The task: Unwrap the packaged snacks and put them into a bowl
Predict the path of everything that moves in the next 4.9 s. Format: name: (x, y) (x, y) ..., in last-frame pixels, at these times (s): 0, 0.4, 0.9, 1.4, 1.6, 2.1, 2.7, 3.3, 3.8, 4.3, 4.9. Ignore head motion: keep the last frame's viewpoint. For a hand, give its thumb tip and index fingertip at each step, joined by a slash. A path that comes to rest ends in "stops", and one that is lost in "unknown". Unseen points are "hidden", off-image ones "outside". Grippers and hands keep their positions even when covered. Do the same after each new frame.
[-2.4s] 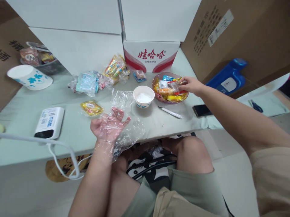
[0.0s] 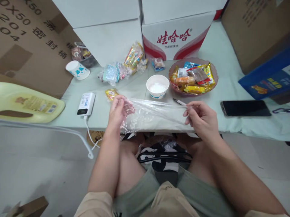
clear plastic wrap: (150, 115) (156, 117) (154, 118) (159, 119) (160, 114) (157, 118) (152, 116) (154, 115) (160, 108) (160, 113) (162, 113)
left hand: (126, 98)/(125, 100) (140, 98)/(137, 97) (144, 112)/(142, 97) (134, 96)/(149, 99) (158, 113)/(159, 107) (148, 114)/(148, 112) (144, 110)/(148, 106) (149, 111)/(150, 107) (126, 99)/(126, 100) (158, 107)/(158, 108) (162, 118)/(161, 112)
right hand: (186, 108)/(186, 107) (185, 113)/(185, 109) (167, 127)/(164, 124) (161, 113)/(165, 115) (163, 110)/(167, 110) (168, 113)/(166, 109) (171, 123)/(161, 123) (170, 117)/(167, 116) (166, 110)/(169, 110) (167, 110)/(164, 108) (165, 118)/(161, 110)

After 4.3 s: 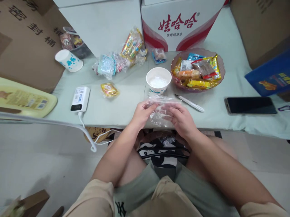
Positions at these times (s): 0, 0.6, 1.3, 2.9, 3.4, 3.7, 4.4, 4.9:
clear plastic wrap: (161, 110) (163, 110) (157, 102) (160, 79) stops
yellow square snack packet: (110, 90) (110, 90) (110, 90) (111, 97) (175, 90) (164, 101) (149, 95) (143, 96)
clear plastic wrap: (110, 90) (110, 90) (110, 90) (113, 96) (179, 92) (165, 103) (150, 97) (144, 98)
white utility knife: (190, 104) (190, 104) (190, 104) (190, 104) (190, 104) (190, 104) (181, 101) (178, 101)
left hand: (160, 104)/(158, 104) (163, 115)/(162, 109) (153, 104)/(150, 104) (161, 124)/(163, 123) (165, 113)/(164, 117) (163, 104)/(164, 96) (156, 102)/(147, 90) (149, 99)/(137, 90)
right hand: (169, 107)/(166, 105) (166, 116)/(162, 107) (154, 111)/(156, 104) (117, 102)/(112, 104) (174, 98)/(166, 89) (170, 109)/(171, 100) (184, 105)/(177, 110) (181, 104)/(178, 103)

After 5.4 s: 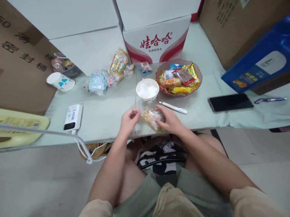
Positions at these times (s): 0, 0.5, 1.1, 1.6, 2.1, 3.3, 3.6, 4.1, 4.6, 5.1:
yellow square snack packet: (152, 118) (151, 115) (150, 117) (156, 118) (171, 56) (171, 65) stops
clear plastic wrap: (150, 118) (152, 129) (144, 125) (114, 135) (108, 119) (138, 127) (138, 122) (145, 119) (146, 119) (152, 125)
left hand: (141, 113)/(138, 112) (122, 108)/(120, 113) (138, 114)/(137, 118) (84, 120)/(100, 126) (88, 112)/(98, 121) unknown
right hand: (158, 119)/(154, 107) (163, 136)/(158, 136) (153, 119)/(154, 109) (154, 121)/(151, 117) (175, 65)/(172, 55) (158, 113)/(162, 115) (164, 112)/(166, 102) (169, 114)/(177, 101) (176, 114)/(175, 114) (174, 113)/(174, 109)

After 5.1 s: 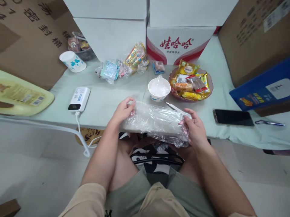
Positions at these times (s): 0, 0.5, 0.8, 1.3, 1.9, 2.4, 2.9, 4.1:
clear plastic wrap: (158, 122) (145, 136) (146, 130) (145, 116) (142, 116) (147, 117) (146, 124) (163, 110)
left hand: (137, 105)/(135, 104) (146, 113)/(144, 113) (135, 97)/(138, 102) (141, 113)/(132, 97) (138, 119)/(139, 117) (142, 120)/(145, 115) (142, 111)/(141, 116) (147, 111)/(143, 108)
right hand: (182, 115)/(181, 112) (155, 125)/(152, 111) (151, 125)/(151, 110) (158, 116)/(165, 101) (158, 125)/(154, 119) (161, 122)/(157, 116) (159, 123)/(161, 115) (169, 115)/(172, 114)

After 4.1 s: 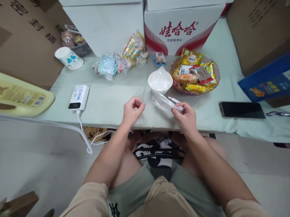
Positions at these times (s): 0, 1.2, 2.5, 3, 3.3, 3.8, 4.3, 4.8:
clear plastic wrap: (165, 105) (153, 78) (156, 84) (153, 76) (151, 72) stops
bunch of yellow snack sticks: (134, 47) (134, 47) (134, 47) (134, 47) (133, 51) (132, 51) (150, 103) (161, 100)
clear plastic wrap: (134, 47) (134, 47) (134, 47) (134, 47) (133, 51) (132, 51) (145, 100) (161, 100)
white paper cup with blue print: (160, 83) (160, 83) (160, 83) (154, 77) (151, 74) stops
left hand: (148, 106)/(143, 103) (145, 106)/(146, 107) (147, 104)/(146, 107) (150, 100)/(149, 104) (147, 99)/(147, 102) (146, 98)/(146, 102) (134, 88)/(138, 84) (159, 104)/(153, 86)
right hand: (171, 109)/(175, 109) (157, 83)/(155, 81) (159, 91)/(152, 90) unknown

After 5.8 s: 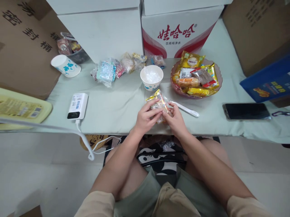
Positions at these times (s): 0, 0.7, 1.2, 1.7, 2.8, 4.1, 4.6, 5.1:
white utility knife: (186, 109) (178, 105) (165, 111) (170, 110) (182, 108) stops
bunch of yellow snack sticks: (159, 104) (147, 101) (160, 102) (143, 100) (156, 113) (174, 115) (212, 103) (210, 66)
clear plastic wrap: (159, 105) (147, 101) (160, 102) (143, 100) (151, 109) (132, 111) (135, 104) (133, 106)
left hand: (160, 113)/(163, 109) (149, 102)/(135, 95) (163, 111)/(152, 99) (144, 99)/(132, 97) unknown
right hand: (161, 111)/(166, 105) (184, 111)/(182, 106) (166, 117)/(161, 115) (173, 115)/(170, 114) (164, 131)/(160, 132) (178, 106)/(166, 104) (201, 93)/(192, 93) (209, 67)/(215, 59)

